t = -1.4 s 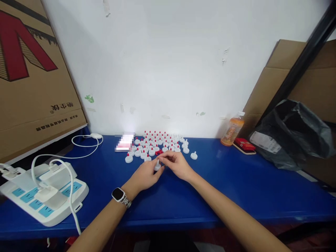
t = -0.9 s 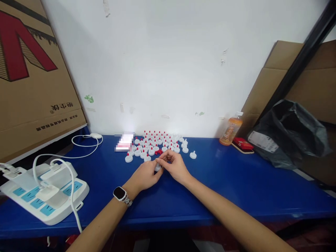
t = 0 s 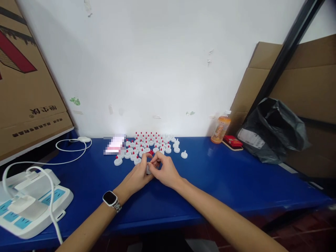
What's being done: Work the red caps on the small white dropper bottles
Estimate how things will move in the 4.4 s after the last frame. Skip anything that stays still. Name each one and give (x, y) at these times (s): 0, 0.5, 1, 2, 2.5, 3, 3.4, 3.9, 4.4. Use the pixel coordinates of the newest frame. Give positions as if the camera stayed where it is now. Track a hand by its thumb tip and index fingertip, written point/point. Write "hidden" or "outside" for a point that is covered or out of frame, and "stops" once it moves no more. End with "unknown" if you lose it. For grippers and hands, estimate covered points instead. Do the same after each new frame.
white dropper top: (149, 169) (163, 160) stops
white dropper top: (184, 155) (179, 151) (171, 159) (150, 162) (150, 162) (152, 164) stops
small red cap: hidden hidden hidden (152, 152) (153, 154) (156, 158) (153, 160) (155, 158) (155, 160)
left hand: (155, 172)/(153, 159) (156, 169)/(154, 165) (174, 163)/(174, 154) (152, 163)/(150, 168) (153, 164)/(151, 168) (156, 167)/(156, 167) stops
right hand: (152, 165)/(154, 165) (174, 150)/(174, 148) (175, 156)/(176, 159) (154, 152)/(154, 153) (157, 155)/(153, 155) (155, 159)/(158, 159) (152, 160)/(155, 161) (155, 157)/(156, 157) (155, 159)/(157, 161)

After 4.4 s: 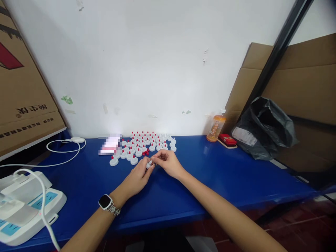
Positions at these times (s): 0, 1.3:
white dropper top: (149, 165) (152, 141)
small red cap: (152, 160) (151, 135)
left hand: (154, 166)/(153, 168) (157, 170)/(155, 176)
right hand: (151, 159)/(153, 161) (150, 140)/(152, 140)

